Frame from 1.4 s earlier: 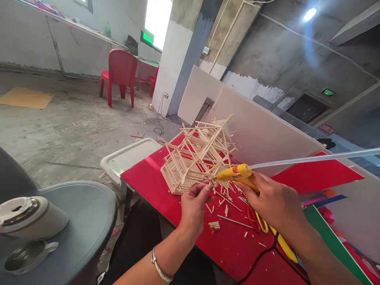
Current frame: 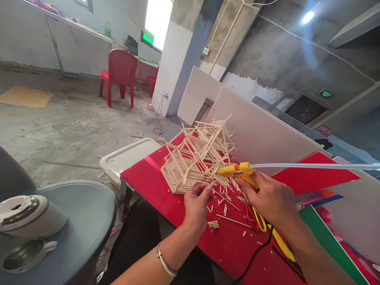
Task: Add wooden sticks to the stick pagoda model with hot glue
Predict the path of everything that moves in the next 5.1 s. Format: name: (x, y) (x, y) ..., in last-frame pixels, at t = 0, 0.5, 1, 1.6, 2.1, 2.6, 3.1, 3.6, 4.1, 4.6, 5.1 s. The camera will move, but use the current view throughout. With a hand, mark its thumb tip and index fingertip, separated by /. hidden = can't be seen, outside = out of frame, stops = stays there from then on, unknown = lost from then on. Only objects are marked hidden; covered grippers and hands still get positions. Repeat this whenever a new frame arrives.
yellow hot glue gun: (239, 171) (246, 176) (243, 173) (241, 174) (244, 178) (246, 181) (248, 181) (246, 181) (245, 182) (248, 181) (241, 180)
right hand: (239, 181)/(245, 175) (244, 185)/(245, 184) (242, 180)/(241, 180) (243, 184)/(242, 178) (243, 187)/(245, 179) (246, 191)/(249, 182) (248, 191)/(250, 180) (246, 190)/(249, 179) (245, 192)/(248, 181) (247, 191)/(252, 184) (242, 190)/(246, 182)

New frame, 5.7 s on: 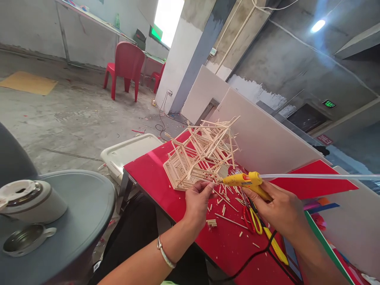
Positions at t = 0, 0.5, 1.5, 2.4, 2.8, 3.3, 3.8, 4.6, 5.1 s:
yellow hot glue gun: (248, 180) (250, 181) (256, 182) (273, 185) (282, 189) (289, 197) (256, 228) (269, 228) (269, 228)
left hand: (217, 182)/(214, 185) (217, 183)/(214, 184) (219, 183)/(214, 182) (224, 184)/(218, 184) (223, 182)/(220, 184) (224, 182)/(222, 183) (225, 181)/(223, 182) (226, 179)/(225, 182) (225, 179)/(224, 179)
right hand: (246, 191)/(249, 181) (249, 191)/(253, 184) (253, 191)/(254, 186) (266, 194)/(267, 187) (273, 198)/(271, 192) (278, 205)/(276, 198) (257, 227)/(255, 237) (236, 183)/(233, 177) (234, 182)/(231, 176)

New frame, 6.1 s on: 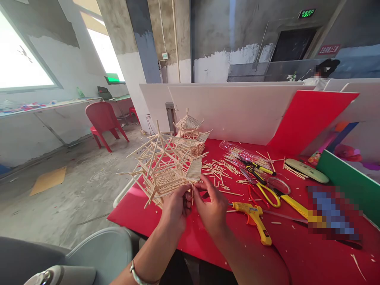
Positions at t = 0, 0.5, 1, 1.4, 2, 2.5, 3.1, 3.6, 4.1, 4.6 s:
left hand: (190, 185)/(188, 192) (190, 185)/(188, 191) (190, 184)/(189, 192) (190, 184)/(189, 192) (191, 183)/(188, 195) (192, 182)/(188, 192) (192, 181)/(188, 192) (187, 183)/(190, 187) (190, 197)/(188, 198) (210, 231)/(210, 223)
right hand: (198, 187)/(201, 175) (198, 188)/(199, 177) (197, 188)/(199, 177) (197, 189)/(198, 178) (197, 189)/(197, 180) (197, 187)/(201, 174) (196, 187)/(199, 174) (198, 189)/(200, 174) (225, 212)/(222, 212) (221, 229)/(216, 215)

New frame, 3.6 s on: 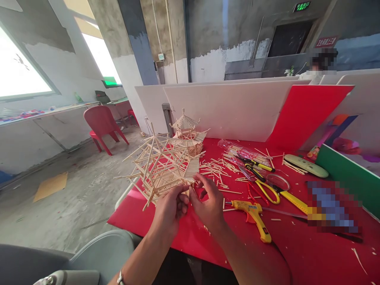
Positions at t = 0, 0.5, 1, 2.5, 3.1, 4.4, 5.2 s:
small bunch of short wooden sticks: hidden (212, 224) (212, 224) (212, 207) (193, 209) (186, 189) (184, 187)
left hand: (184, 184)/(187, 188) (187, 198)/(186, 199) (210, 230)/(209, 223) (184, 213)/(179, 229) (192, 209)/(192, 218) (184, 192)/(185, 201) (183, 189)/(184, 201)
right hand: (195, 189)/(196, 174) (224, 212)/(220, 211) (220, 228)/(215, 214) (217, 210)/(216, 207) (201, 218)/(195, 213) (190, 193)/(188, 204) (188, 191)/(186, 203)

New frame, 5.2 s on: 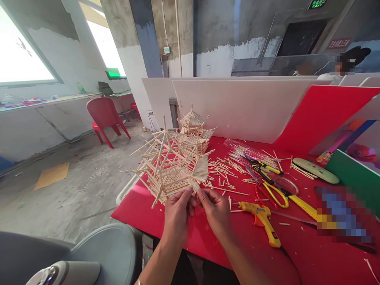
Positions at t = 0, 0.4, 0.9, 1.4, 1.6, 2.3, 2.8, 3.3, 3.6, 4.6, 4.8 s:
small bunch of short wooden sticks: (194, 185) (194, 185) (196, 192) (200, 204) (202, 207) (207, 212) (214, 211) (217, 208) (213, 209) (207, 214) (207, 215)
left hand: (193, 187)/(193, 199) (193, 186)/(193, 200) (195, 192)/(193, 201) (204, 203)/(201, 211) (205, 205)/(204, 214) (211, 211)/(208, 223) (214, 210)/(212, 214) (212, 212)/(216, 211) (209, 208)/(211, 207) (207, 212)/(205, 213) (207, 214)/(206, 212)
right hand: (199, 189)/(196, 201) (199, 189)/(196, 201) (204, 198)/(198, 200) (206, 205)/(204, 213) (208, 207)/(207, 216) (215, 215)/(211, 216) (218, 211)/(214, 213) (226, 205)/(218, 210) (219, 209)/(212, 213) (210, 216)/(207, 219) (209, 217)/(204, 220)

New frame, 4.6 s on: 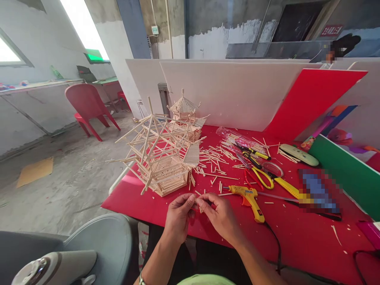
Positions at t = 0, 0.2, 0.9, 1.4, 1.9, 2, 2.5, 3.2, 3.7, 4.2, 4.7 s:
small bunch of short wooden sticks: (197, 199) (197, 200) (197, 199) (198, 197) (197, 197) (197, 199) (198, 204) (219, 201) (233, 209) (238, 212) (213, 198)
left hand: (196, 197)/(195, 198) (197, 198)/(196, 197) (199, 202)/(199, 199) (199, 201)/(201, 194) (199, 200)/(196, 196) (199, 201)/(194, 196) (202, 210)/(207, 208) (225, 207)/(223, 205) (242, 213)/(238, 210) (249, 219)/(243, 215) (220, 203)/(217, 200)
right hand: (200, 200)/(197, 203) (199, 201)/(194, 205) (197, 200)/(198, 202) (199, 197)/(201, 204) (199, 198)/(199, 195) (198, 199)/(198, 199) (198, 202)/(201, 207) (225, 205)/(217, 199) (236, 212)/(232, 215) (241, 210)/(239, 217) (220, 198)/(216, 203)

